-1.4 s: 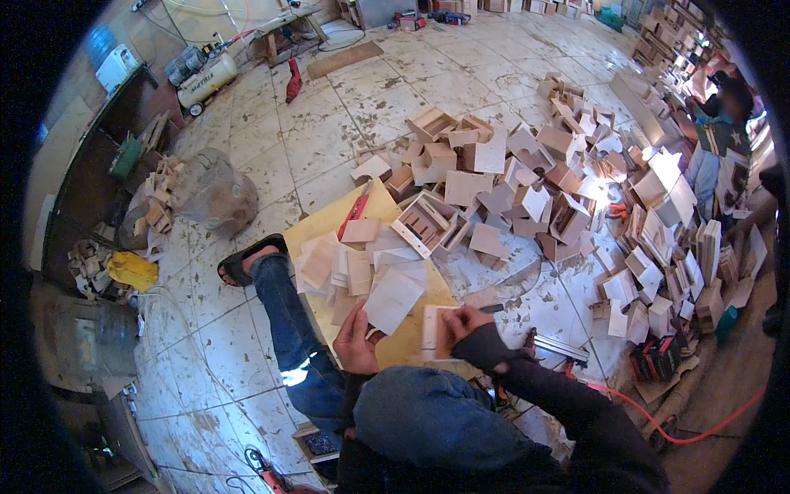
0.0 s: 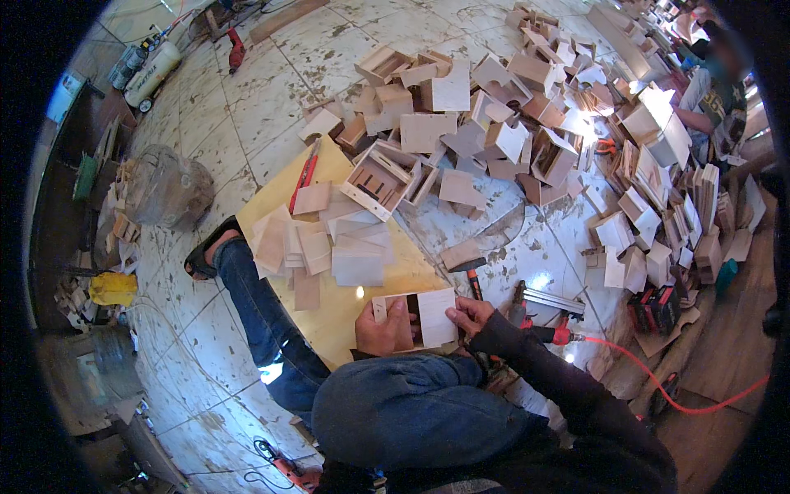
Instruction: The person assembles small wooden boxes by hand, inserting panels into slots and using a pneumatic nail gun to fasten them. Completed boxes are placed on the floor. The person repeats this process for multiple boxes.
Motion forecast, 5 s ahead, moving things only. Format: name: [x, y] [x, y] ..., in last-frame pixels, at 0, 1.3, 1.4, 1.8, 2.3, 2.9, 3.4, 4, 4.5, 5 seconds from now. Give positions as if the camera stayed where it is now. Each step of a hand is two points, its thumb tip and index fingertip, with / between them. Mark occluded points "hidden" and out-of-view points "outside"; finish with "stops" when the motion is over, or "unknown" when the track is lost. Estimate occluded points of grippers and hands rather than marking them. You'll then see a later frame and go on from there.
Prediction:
small wooden box: [401, 321] [402, 320] [401, 320] [404, 320] [402, 319] [398, 268] [420, 286] [430, 295] [406, 301] [410, 313]
thin pale wooden panel: [437, 317] [423, 318] [423, 318] [422, 320] [421, 321] hidden hidden hidden [424, 309] [429, 314]
left hand: [401, 301]/[398, 299] [409, 312]/[395, 296] [405, 311]/[385, 293] [413, 345]/[389, 307] [410, 345]/[385, 309] [398, 318]/[393, 294] [379, 311]/[375, 291] [413, 303]/[405, 278] [370, 320]/[372, 295] [415, 305]/[396, 288]
right hand: [449, 311]/[446, 311] [433, 315]/[438, 321] [435, 315]/[441, 322] [431, 334]/[438, 337] [429, 332]/[438, 338] [462, 299]/[468, 301] [472, 307]/[486, 301] [476, 305]/[487, 299] [448, 298]/[453, 285] [444, 315]/[448, 324]

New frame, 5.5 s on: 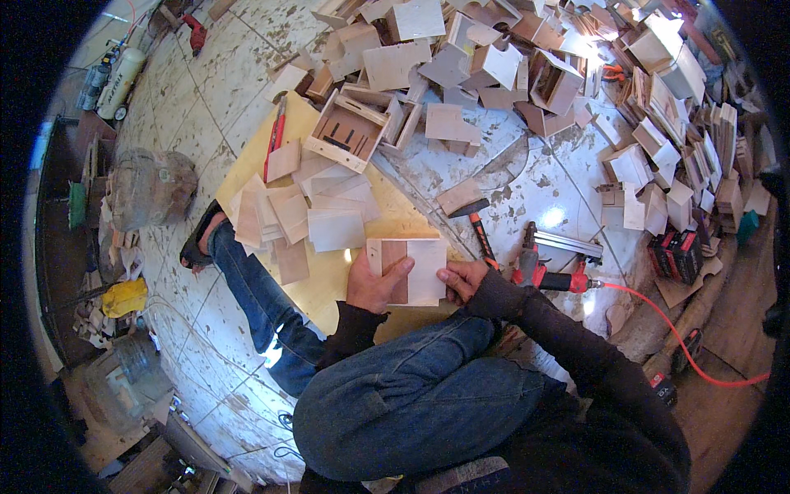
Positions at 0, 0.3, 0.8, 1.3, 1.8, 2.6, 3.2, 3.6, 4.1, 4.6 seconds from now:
small wooden box: [404, 272] [403, 271] [414, 267] [415, 266] [417, 264] [406, 269] [469, 268] [636, 179] [658, 166] [658, 166]
thin pale wooden panel: [427, 272] [425, 271] [434, 271] [433, 269] [436, 269] [457, 262] [472, 257] hidden hidden hidden
red pneumatic nail gun: [547, 269] [547, 269] [543, 268] [540, 283] [495, 310] [541, 271] [538, 280] stops
left hand: [409, 261]/[394, 243] [411, 261]/[393, 243] [432, 270]/[383, 235] [425, 264]/[389, 231] [426, 263]/[392, 228] [384, 254]/[388, 243] [436, 253]/[432, 243] [353, 260]/[332, 249] [348, 262]/[333, 255] [360, 245]/[323, 240]
right hand: [440, 273]/[448, 288] [436, 274]/[446, 278] [553, 284]/[552, 261] [534, 322]/[529, 294] [510, 346]/[498, 299] [542, 283]/[545, 255] [492, 278]/[499, 254] [643, 215]/[642, 212] [474, 108]/[535, 96] [523, 89]/[534, 100]

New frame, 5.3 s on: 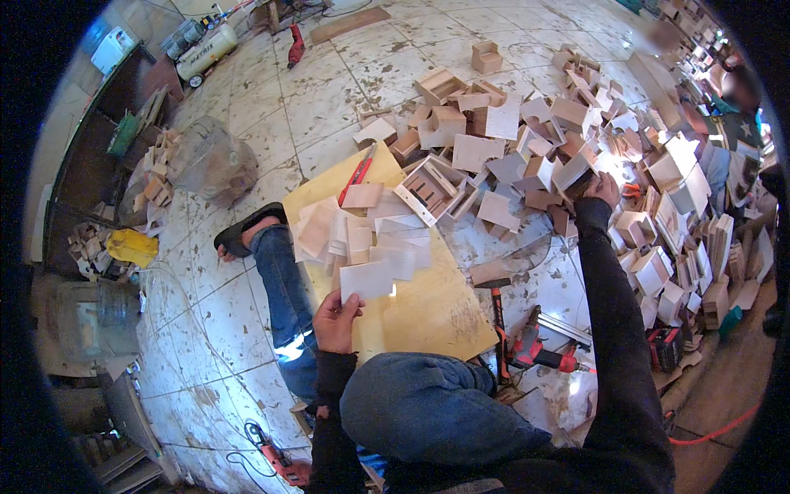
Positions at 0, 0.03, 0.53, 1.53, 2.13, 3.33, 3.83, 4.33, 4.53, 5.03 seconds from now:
small wooden box: [574, 174] [574, 177] [420, 309] [430, 320] [429, 322] [428, 322] [427, 321] stops
thin pale wooden panel: [365, 280] [366, 282] [372, 270] [474, 321] [461, 320] [458, 321] [457, 318] stops
left hand: [353, 297]/[350, 288] [350, 297]/[348, 288] [371, 289]/[346, 258] [429, 305]/[423, 303] [439, 317]/[425, 301] [431, 322]/[412, 296] [432, 343]/[413, 303] [419, 327]/[409, 305] [427, 296]/[407, 272] [435, 295]/[423, 286]
right hand: [588, 177]/[601, 169] [586, 178]/[597, 169] [421, 327]/[403, 316] [482, 325]/[480, 324] [463, 324]/[468, 328] [458, 333]/[463, 337] [449, 345]/[456, 360] [453, 331]/[461, 344] [455, 317]/[457, 327] [451, 312]/[457, 320]

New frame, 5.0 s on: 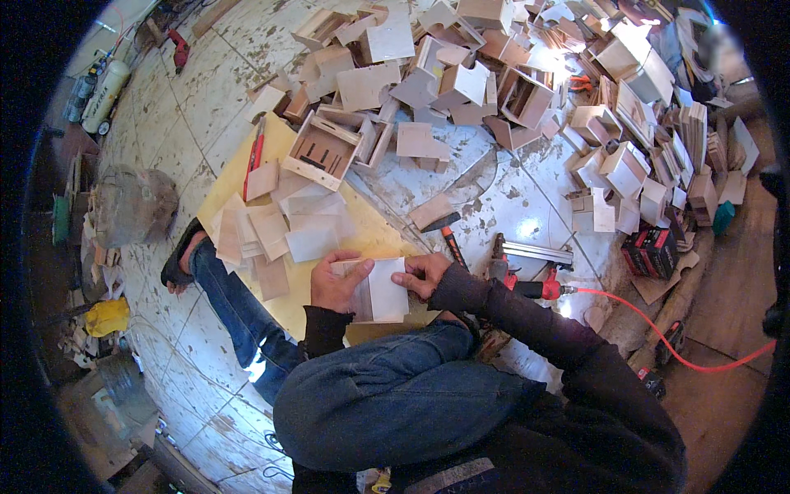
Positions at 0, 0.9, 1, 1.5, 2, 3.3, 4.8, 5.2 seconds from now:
red pneumatic nail gun: [523, 277] [523, 277] [523, 277] [514, 278] [484, 312] [508, 281] [525, 286] [525, 286]
small wooden box: [368, 289] [362, 269] [366, 267] [379, 264] [392, 267] [389, 266] [554, 208] [629, 222]
thin pale wooden panel: [388, 289] [383, 267] [388, 265] [396, 268] [404, 275] [402, 275] [566, 215] hidden
left hand: [370, 263]/[357, 255] [381, 278]/[353, 257] [384, 273]/[357, 253] [381, 259]/[361, 247] [374, 248]/[366, 254] [386, 263]/[376, 250] [354, 274]/[350, 257] [352, 283]/[350, 269]
right hand: [395, 276]/[407, 281] [405, 282]/[415, 290] [431, 273]/[439, 275] [523, 290]/[518, 260] [495, 337]/[481, 302] [516, 303]/[518, 263] [554, 239]/[556, 230] [639, 209]/[636, 211]

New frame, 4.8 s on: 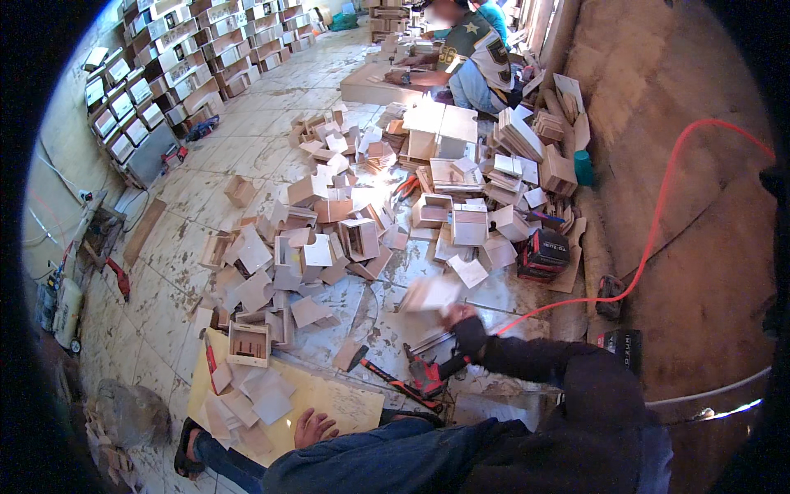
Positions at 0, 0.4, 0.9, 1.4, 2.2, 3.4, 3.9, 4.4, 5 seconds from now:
small wooden box: [432, 295] [505, 254] [501, 266] [501, 266] hidden hidden hidden hidden hidden
small wooden box: [359, 238] [359, 238] [359, 238] [362, 240] [321, 394] [300, 431] [307, 429] [312, 429] [313, 430]
thin pale wooden panel: [273, 406] [273, 406] [273, 406] [273, 406] [274, 415] [289, 385] [316, 408] [332, 405] [326, 394]
left hand: [314, 420]/[309, 411] [318, 428]/[315, 420] [318, 434]/[315, 427] [319, 429]/[295, 422] [278, 422]/[260, 426] [280, 430]/[274, 431] [303, 424]/[302, 421] [308, 425]/[308, 419] [309, 423]/[311, 420]
right hand: [444, 316]/[444, 309] [504, 238]/[505, 241] [455, 262]/[466, 251] [348, 272]/[355, 260] [361, 384]/[361, 378] [307, 388]/[304, 385] [335, 404]/[321, 394] [338, 400]/[333, 390] [343, 395]/[333, 386]

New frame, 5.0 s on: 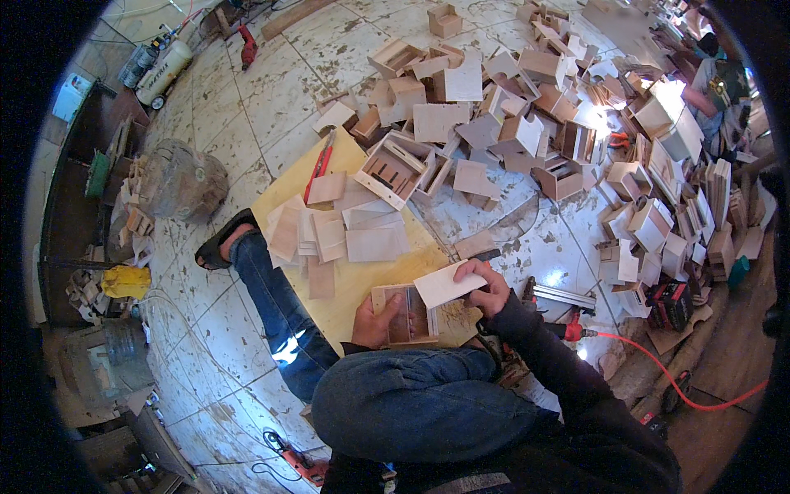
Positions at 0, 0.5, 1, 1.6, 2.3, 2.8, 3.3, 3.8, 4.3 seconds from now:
thin pale wooden panel: [449, 284] [448, 285] [453, 266] [441, 291] [440, 308] [430, 309] stops
left hand: [397, 296]/[397, 291] [396, 297]/[397, 293] [397, 297]/[398, 293] [397, 296]/[398, 292] [399, 297]/[400, 292] [414, 305]/[400, 289] [410, 304]/[396, 289] [409, 302]/[393, 287] [418, 337]/[384, 305]
right hand: [459, 294]/[457, 279] [457, 289]/[464, 253] [458, 278]/[476, 242] [449, 286]/[447, 263] [444, 297]/[444, 292] [435, 298]/[444, 295] [431, 297]/[443, 294] [424, 298]/[439, 293] [441, 327]/[450, 332]

